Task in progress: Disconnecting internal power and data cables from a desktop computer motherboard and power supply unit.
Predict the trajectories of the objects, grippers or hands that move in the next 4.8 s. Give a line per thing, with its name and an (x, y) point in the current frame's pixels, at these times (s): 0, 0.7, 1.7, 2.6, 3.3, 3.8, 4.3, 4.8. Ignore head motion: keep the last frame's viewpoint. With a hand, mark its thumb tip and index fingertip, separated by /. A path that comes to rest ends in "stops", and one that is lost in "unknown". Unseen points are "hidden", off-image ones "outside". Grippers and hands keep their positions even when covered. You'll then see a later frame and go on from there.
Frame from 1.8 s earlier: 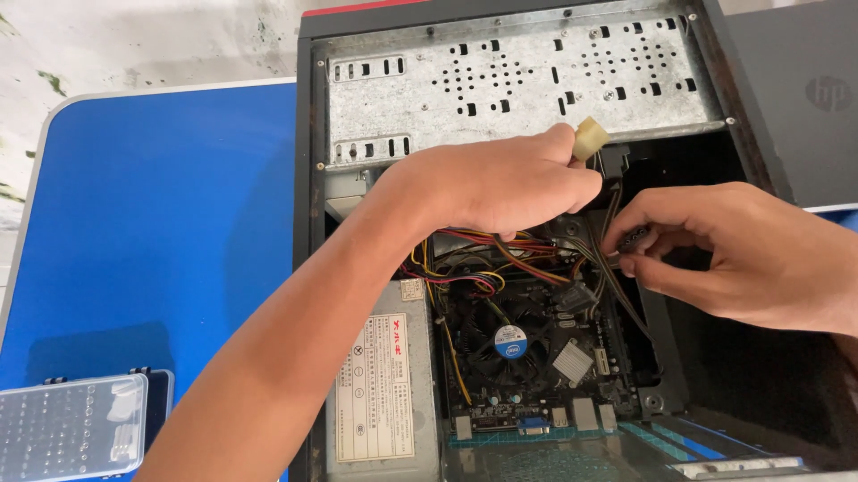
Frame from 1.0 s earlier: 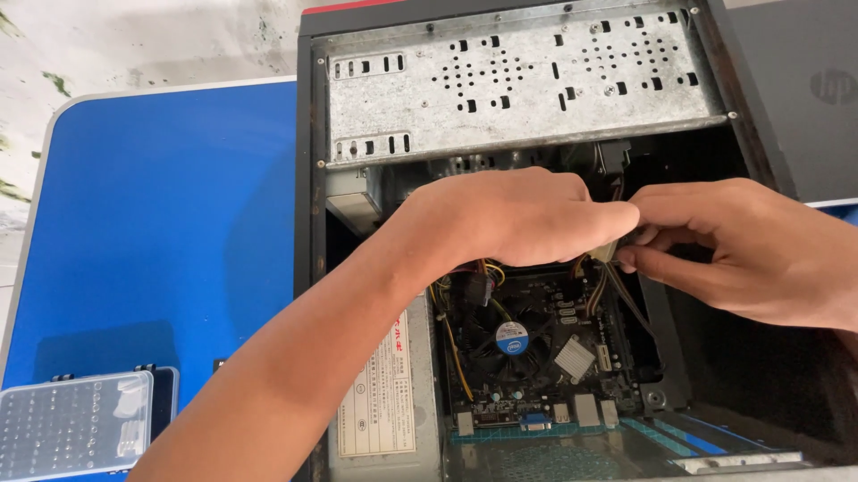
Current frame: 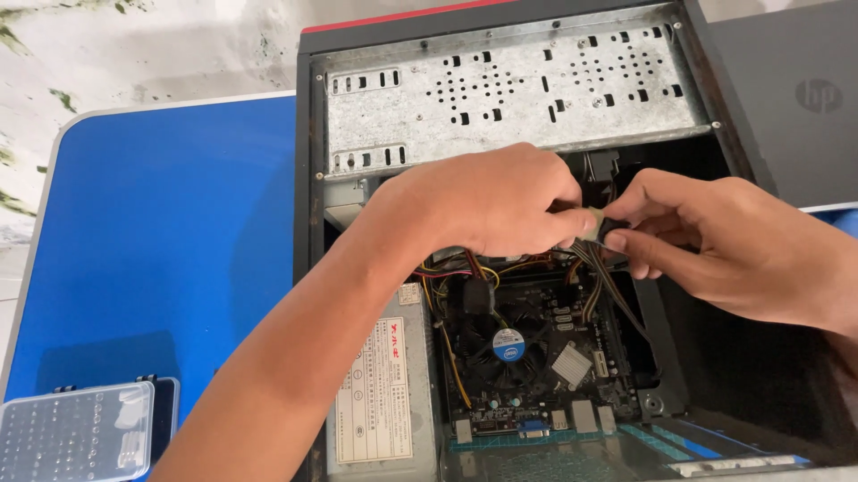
cream Molex-to-SATA adapter cable: (591, 222) (586, 228) (595, 238) (595, 235) (595, 250) (608, 232) (603, 132) (591, 144)
black Molex power connector cable: (614, 228) (611, 233) (619, 243) (624, 250) (623, 251) hidden hidden hidden
left hand: (593, 221)/(538, 252) (580, 231)/(531, 244) (590, 244)/(540, 259) (575, 236)/(599, 284) (583, 250)/(623, 277) (587, 243)/(632, 250) (605, 163)/(574, 173) (583, 215)/(618, 211)
right hand: (620, 244)/(610, 240) (618, 247)/(615, 229) (616, 260)/(614, 245) (610, 275)/(603, 268) (605, 281)/(610, 276) (601, 284)/(629, 274) (601, 288)/(604, 277) (656, 212)/(669, 172)

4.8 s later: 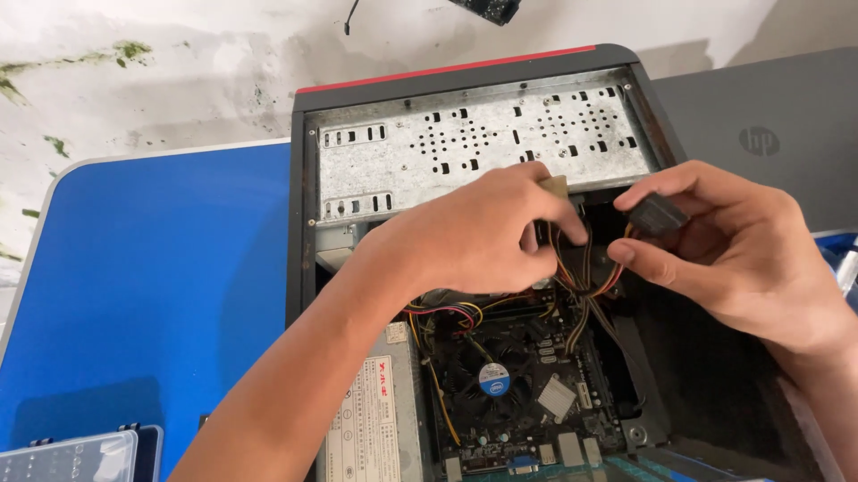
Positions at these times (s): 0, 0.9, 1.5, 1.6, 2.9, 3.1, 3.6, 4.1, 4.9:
cream Molex-to-SATA adapter cable: (555, 191) (612, 301) (601, 310) (613, 329) (638, 347) (642, 353) (643, 345) (617, 310) (586, 317)
left hand: (551, 254)/(582, 250) (575, 350)/(537, 332) (587, 346)/(586, 296) (595, 344)/(581, 324) (673, 301)/(688, 337) (658, 305)/(654, 310) (691, 309)/(676, 293) (613, 315)/(620, 309) (614, 316)/(609, 298)
right hand: (615, 251)/(624, 215) (639, 262)/(620, 217) (613, 318)/(587, 275) (617, 325)/(593, 273) (694, 224)/(652, 233) (696, 224)/(640, 193) (682, 228)/(637, 218) (707, 234)/(671, 189) (598, 325)/(578, 305)

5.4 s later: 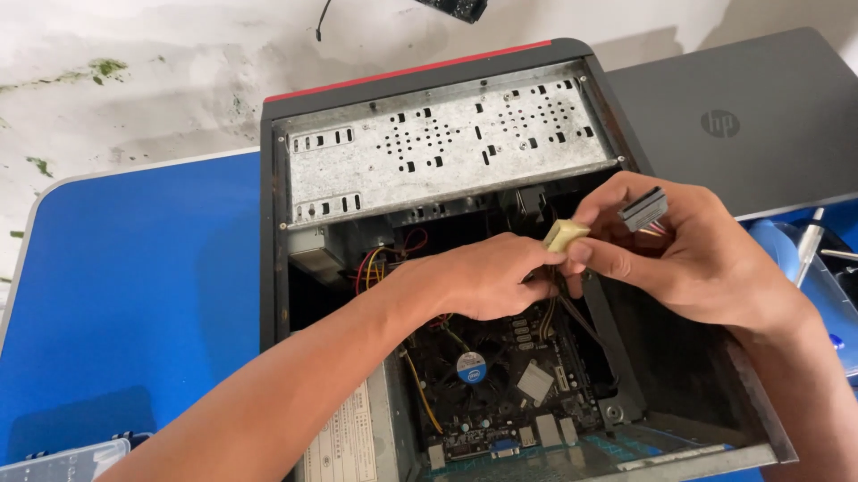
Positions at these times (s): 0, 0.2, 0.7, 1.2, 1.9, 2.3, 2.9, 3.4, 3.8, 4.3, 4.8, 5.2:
cream Molex-to-SATA adapter cable: (566, 237) (551, 251) (563, 238) (566, 254) (572, 255) (582, 251) (584, 248) (582, 240) (583, 228) (579, 213) (614, 205) (636, 201)
black Molex power connector cable: (550, 273) (541, 275) (542, 257) (545, 261) (553, 260) (560, 258) (563, 254) stops
left hand: (557, 288)/(574, 296) (568, 294)/(558, 285) (565, 272)/(564, 267) (549, 271)/(546, 287) (551, 270)/(553, 279) (556, 265)/(565, 269) (559, 261)/(567, 266) stops
right hand: (578, 250)/(574, 238) (562, 261)/(550, 252) (577, 239)/(578, 228) (586, 253)/(577, 244) (583, 254)/(582, 251) (599, 254)/(591, 244) (602, 249)/(610, 261) (602, 241)/(590, 225) (609, 233)/(586, 222) (627, 304)/(574, 202) (630, 188)/(626, 235) (648, 177)/(652, 234)

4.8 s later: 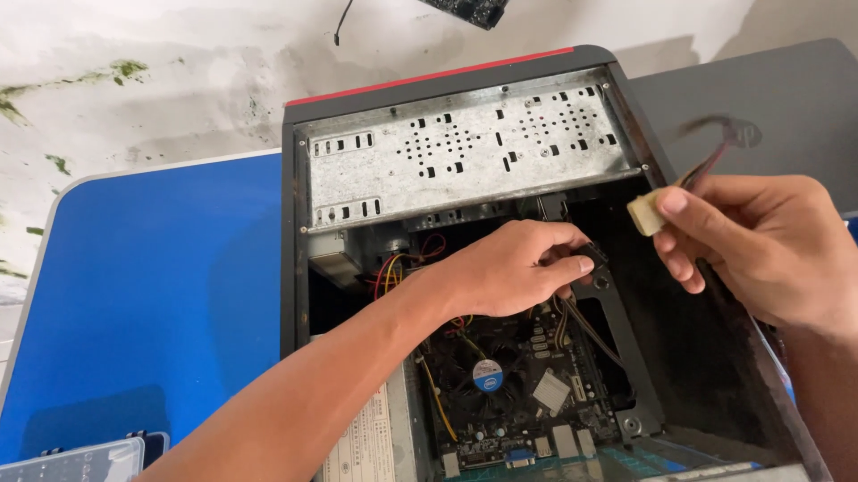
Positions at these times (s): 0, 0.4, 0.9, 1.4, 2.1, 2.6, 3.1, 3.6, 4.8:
cream Molex-to-SATA adapter cable: (649, 213) (672, 209) (633, 223) (608, 244) (602, 251) (604, 252) (596, 245) (580, 238) hidden
left hand: (588, 265)/(594, 273) (590, 265)/(598, 271) (585, 262)/(600, 267) (586, 261)/(597, 273) (588, 262)/(599, 271) (590, 265)/(603, 268) (589, 268)/(604, 244) (587, 263)/(577, 270) (578, 284)/(549, 282)
right hand: (667, 196)/(660, 244) (686, 185)/(688, 244) (646, 209)/(650, 258) (606, 236)/(623, 278) (606, 249)/(613, 271) (603, 247)/(614, 279) (596, 259)/(608, 286) (575, 291)/(596, 298) (585, 317)/(586, 312)

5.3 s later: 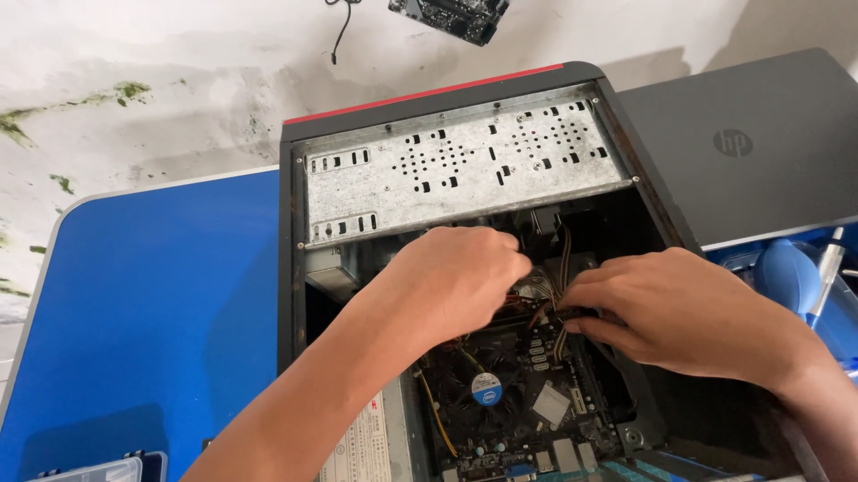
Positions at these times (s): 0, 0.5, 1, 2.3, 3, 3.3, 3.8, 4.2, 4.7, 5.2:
cream Molex-to-SATA adapter cable: hidden hidden (521, 283) (519, 269) (520, 274) (525, 279) (537, 287) (539, 292) (530, 275) (502, 270)
black Molex power connector cable: (574, 313) (573, 314) (557, 282) (544, 265) (543, 271) (548, 278) (554, 284) (556, 289) (549, 277) (547, 279)
left hand: (477, 279)/(489, 297) (464, 260)/(478, 282) (504, 296)/(497, 292) (517, 288)/(506, 265) (517, 294)/(509, 267) (523, 301)/(510, 277) (505, 283)/(513, 279) (529, 309)/(522, 286) (522, 296)/(513, 276) (505, 283)/(486, 281)
right hand: (569, 328)/(570, 322) (568, 332)/(559, 317) (565, 296)/(572, 286) (546, 285)/(555, 268) (547, 285)/(548, 278) (550, 291)/(550, 289) (552, 301)/(571, 289) (548, 308)/(566, 290) (544, 301)/(542, 272) (553, 298)/(547, 279)

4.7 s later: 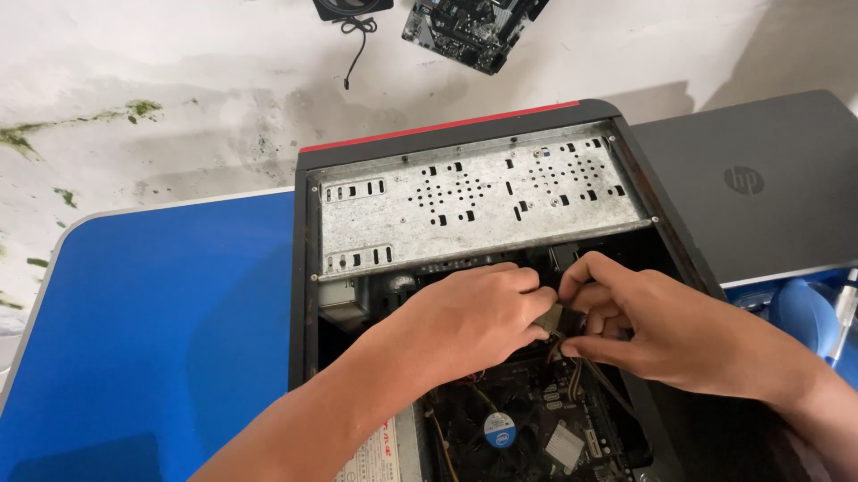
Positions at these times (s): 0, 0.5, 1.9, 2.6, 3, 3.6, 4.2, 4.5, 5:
cream Molex-to-SATA adapter cable: (550, 317) (524, 314) (545, 318) (549, 313) stops
left hand: (541, 339)/(532, 317) (527, 328)/(508, 325) (540, 337)/(545, 322) (545, 333)/(560, 308) (543, 333)/(554, 313) (539, 332)/(558, 307) (547, 336)/(563, 310) stops
right hand: (566, 347)/(563, 316) (575, 344)/(568, 323) (571, 342)/(575, 332) (579, 334)/(579, 326) (578, 334)/(582, 323) (577, 341)/(570, 330) (580, 338)/(574, 328) stops

